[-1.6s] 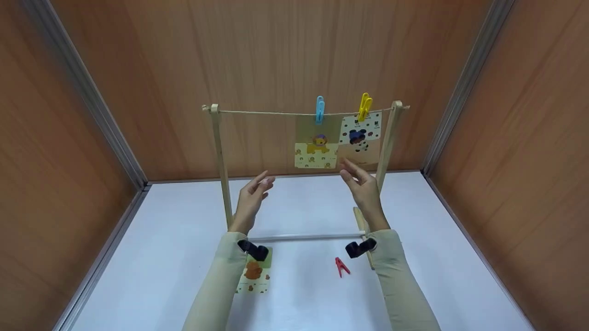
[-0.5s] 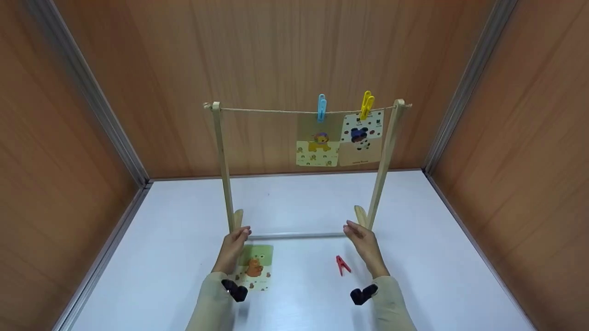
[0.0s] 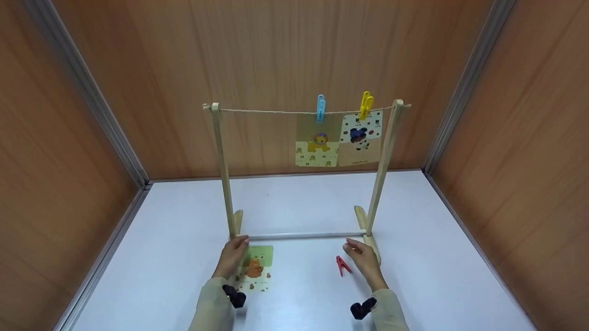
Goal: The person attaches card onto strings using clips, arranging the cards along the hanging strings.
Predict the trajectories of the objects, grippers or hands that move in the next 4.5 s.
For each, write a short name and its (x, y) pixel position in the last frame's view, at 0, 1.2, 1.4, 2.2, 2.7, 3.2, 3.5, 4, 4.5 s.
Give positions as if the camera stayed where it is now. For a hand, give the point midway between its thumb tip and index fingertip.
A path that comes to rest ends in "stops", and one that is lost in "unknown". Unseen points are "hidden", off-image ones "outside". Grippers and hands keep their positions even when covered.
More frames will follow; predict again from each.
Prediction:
left hand: (243, 238) (254, 250) (255, 250) (254, 248) (254, 249) (251, 252) (251, 252) (250, 251) (247, 249)
right hand: (341, 243) (335, 267) (335, 267) (337, 269) (339, 268) (339, 267) (337, 265) (338, 261) (340, 260)

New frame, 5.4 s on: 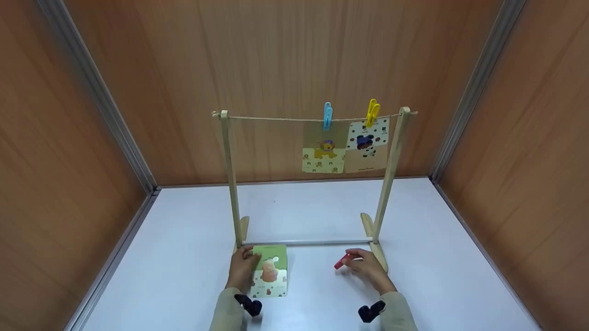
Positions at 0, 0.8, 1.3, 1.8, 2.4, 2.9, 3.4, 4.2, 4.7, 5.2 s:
green card with orange bear: (269, 271) (272, 243) (272, 219) (273, 195) (274, 174) (273, 162) (273, 155) (272, 150) stops
red clothespin: (343, 261) (338, 239) (331, 220) (325, 197) (317, 170) (307, 149) (301, 132) (291, 117) (287, 112) (280, 114)
left hand: (254, 251) (251, 226) (250, 201) (251, 179) (250, 157) (248, 143) (249, 134) (247, 128) stops
right hand: (341, 257) (335, 234) (328, 214) (322, 191) (316, 164) (308, 143) (303, 125) (293, 110) (289, 103) (280, 105)

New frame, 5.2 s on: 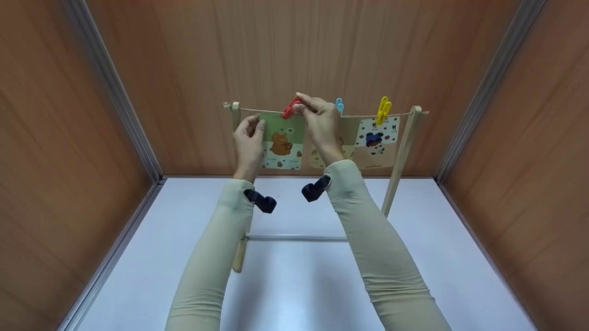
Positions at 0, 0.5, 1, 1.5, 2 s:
right hand: (291, 98) (287, 101) (284, 104) (285, 103) (300, 108)

